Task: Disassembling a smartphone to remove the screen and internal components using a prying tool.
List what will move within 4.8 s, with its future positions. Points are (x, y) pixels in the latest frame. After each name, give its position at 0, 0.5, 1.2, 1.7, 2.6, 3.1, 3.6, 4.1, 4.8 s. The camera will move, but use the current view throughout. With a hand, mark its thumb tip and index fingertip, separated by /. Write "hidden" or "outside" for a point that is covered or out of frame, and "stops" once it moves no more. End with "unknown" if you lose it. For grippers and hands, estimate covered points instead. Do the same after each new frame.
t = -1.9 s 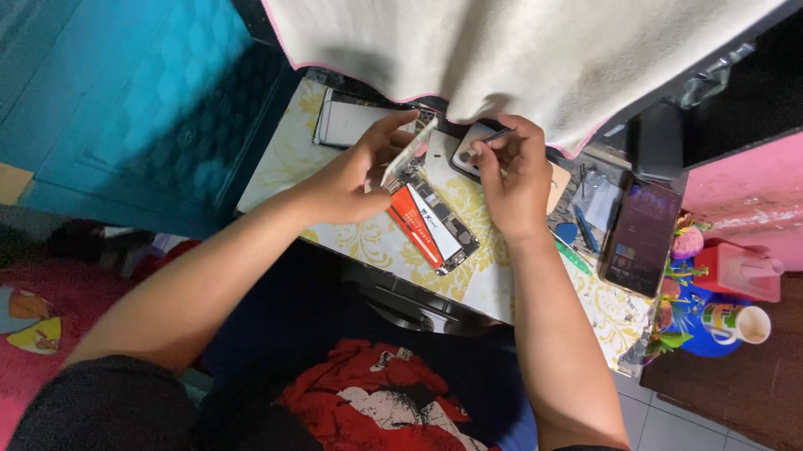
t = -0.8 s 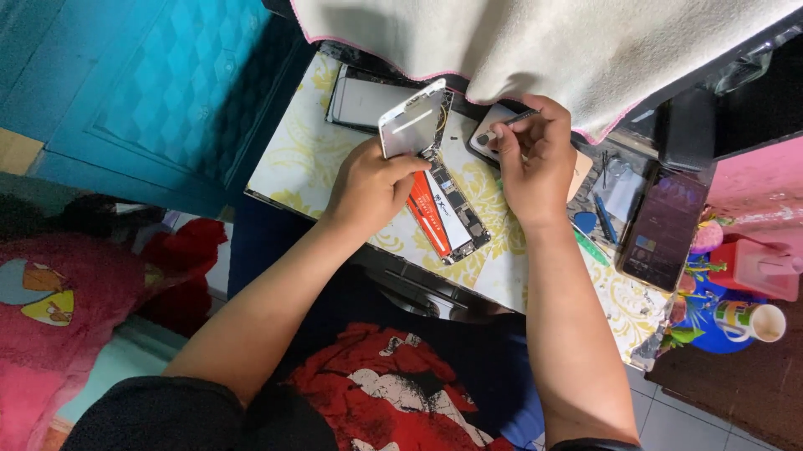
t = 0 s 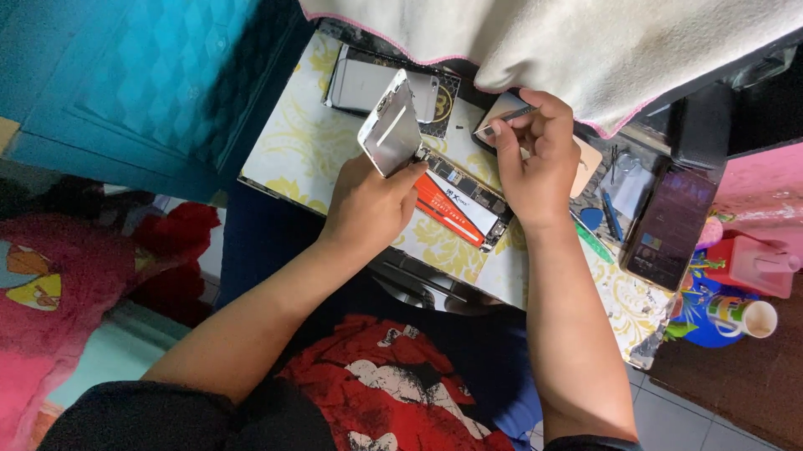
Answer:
small black screwdriver: (512, 116) (471, 133) (451, 142) (451, 142) (446, 143) (437, 136) (441, 140) stops
right hand: (504, 123)/(529, 93) (460, 144)/(479, 112) (444, 150)/(456, 125) (442, 149)/(454, 125) (441, 148)/(453, 126) (441, 137)/(427, 123) (435, 143)/(427, 124) (443, 139)/(431, 126) (441, 142)/(428, 123)

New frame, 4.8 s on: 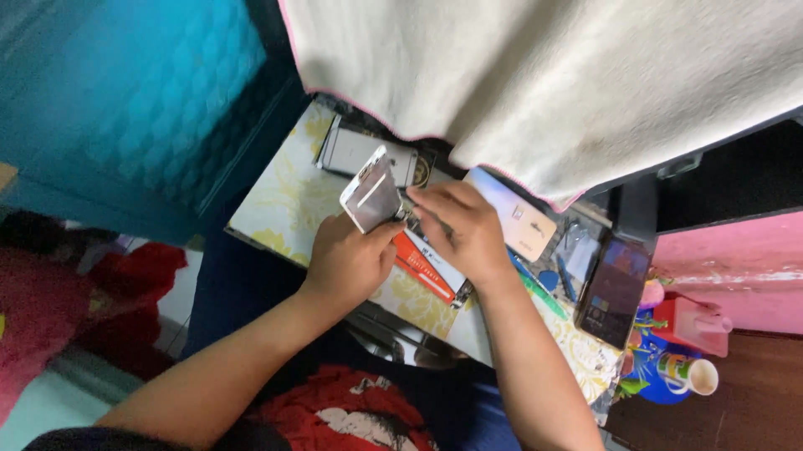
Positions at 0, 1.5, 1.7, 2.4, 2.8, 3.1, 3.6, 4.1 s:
right hand: (418, 209)/(407, 193) (418, 207)/(405, 195) (418, 206)/(412, 190) (415, 208)/(411, 194) (413, 209)/(423, 202) (406, 207)/(410, 204) (401, 208)/(417, 207) (413, 202)/(416, 202)

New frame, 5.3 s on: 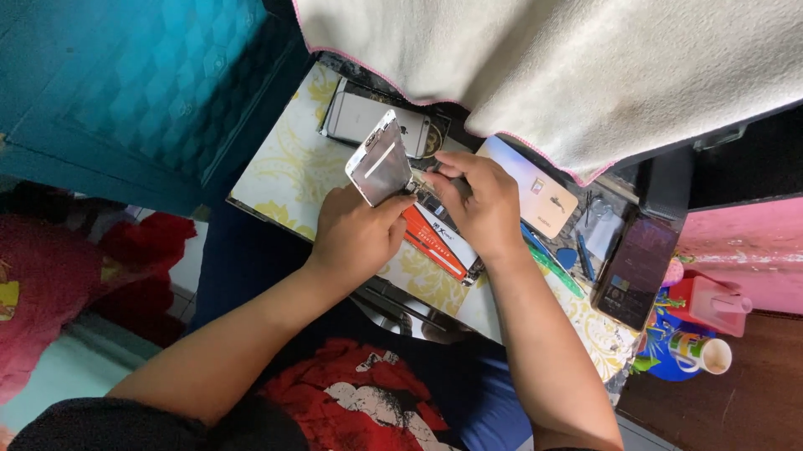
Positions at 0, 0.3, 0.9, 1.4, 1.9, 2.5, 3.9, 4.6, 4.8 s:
left hand: (384, 211)/(407, 203) (385, 211)/(408, 202) (387, 211)/(410, 202) (386, 209)/(410, 204) (385, 211)/(411, 204) (386, 209)/(412, 205) (398, 203)/(420, 196) (396, 207)/(417, 198) (402, 201)/(413, 197)
right hand: (430, 176)/(441, 157) (428, 176)/(438, 158) (429, 173)/(429, 166) (429, 175)/(433, 170) (424, 176)/(436, 167) (427, 174)/(434, 164) (423, 176)/(427, 174) stops

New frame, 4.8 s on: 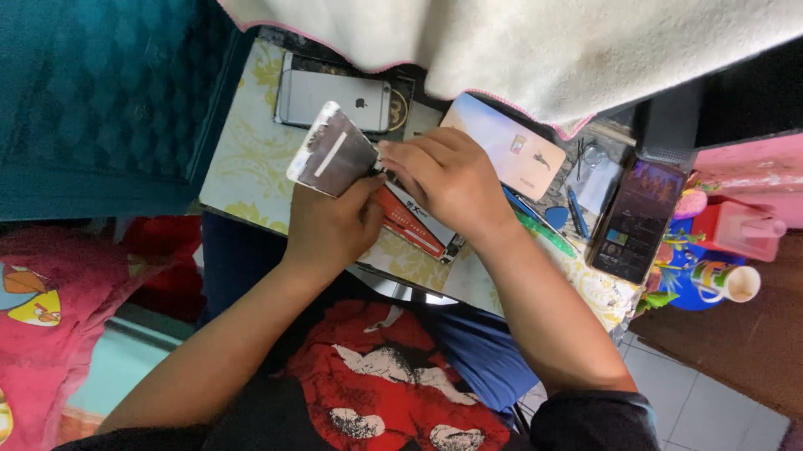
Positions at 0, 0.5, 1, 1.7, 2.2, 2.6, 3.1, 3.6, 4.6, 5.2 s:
opened smartphone with white screen and orange battery: (397, 209) (396, 207) (393, 209) (395, 209) (394, 204) (394, 198) (391, 197) (392, 195) (383, 193) (385, 196)
small black screwdriver: hidden hidden hidden hidden (412, 168) (428, 139) (439, 151) stops
left hand: (371, 184)/(381, 178) (378, 176)/(374, 179) (372, 185)/(374, 182) (375, 186)/(375, 184) (369, 190)/(378, 185) (369, 190)/(377, 180) (365, 192)/(381, 179) (362, 192)/(380, 189) (361, 172)/(257, 123) (347, 175)/(343, 154)
right hand: (388, 157)/(386, 152) (408, 151)/(423, 169) (405, 158)/(419, 166) (402, 163)/(406, 164) (396, 174)/(402, 145) (418, 150)/(427, 144) (397, 238)/(421, 194) (395, 233)/(430, 190) (379, 245)/(420, 181) (388, 240)/(414, 194)

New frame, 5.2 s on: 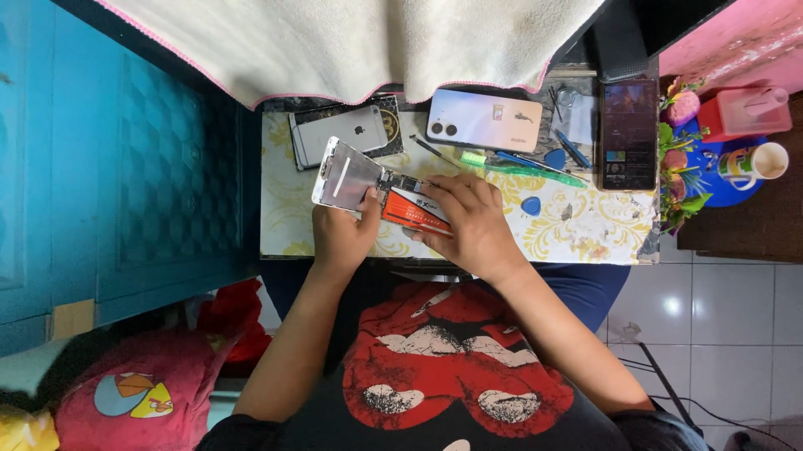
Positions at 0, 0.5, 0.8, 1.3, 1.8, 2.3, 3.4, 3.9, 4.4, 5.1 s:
green toothbrush: (528, 170) (510, 172) (455, 188) (422, 199) (421, 195) (425, 200) (428, 200) (430, 202) (437, 208) (426, 218)
left hand: (364, 196)/(356, 180) (371, 198)/(363, 187) (371, 198)/(367, 193) (369, 198)/(368, 195) (369, 198)/(367, 204) (369, 199)/(367, 191) (367, 199)/(365, 187) (367, 199)/(365, 189) (368, 199)/(367, 191) (368, 196)/(365, 179)
right hand: (416, 235)/(422, 190) (524, 177)/(530, 172) (464, 207)/(462, 195) (437, 218)/(427, 205) (436, 221)/(428, 205) (438, 216)/(430, 205) (438, 217)/(436, 211) (442, 216)/(444, 221) (458, 222)/(446, 220) (443, 235)/(436, 224)

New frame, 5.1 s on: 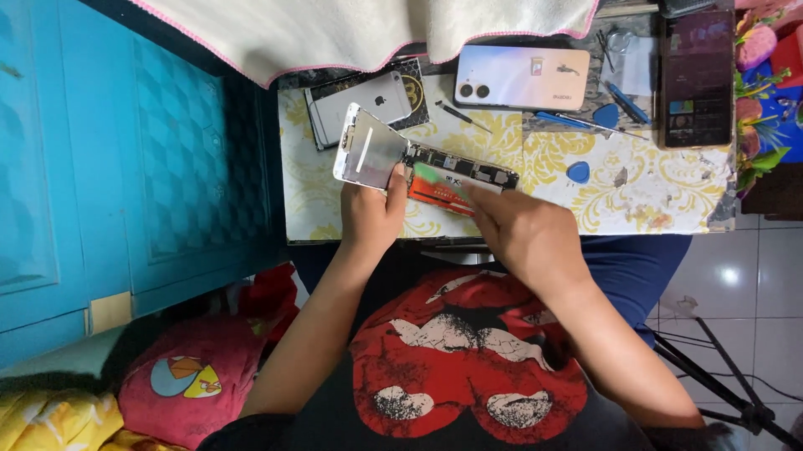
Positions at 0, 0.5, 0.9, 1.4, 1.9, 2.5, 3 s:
green toothbrush: (459, 190) (450, 199) (445, 204) (453, 198) (453, 193) (471, 173) (561, 166)
right hand: (479, 208)/(471, 196) (473, 211)/(461, 205) (468, 217)/(458, 210) (477, 213)/(470, 214) (472, 209)/(467, 211) (489, 192)/(481, 175) (582, 184)/(575, 165)

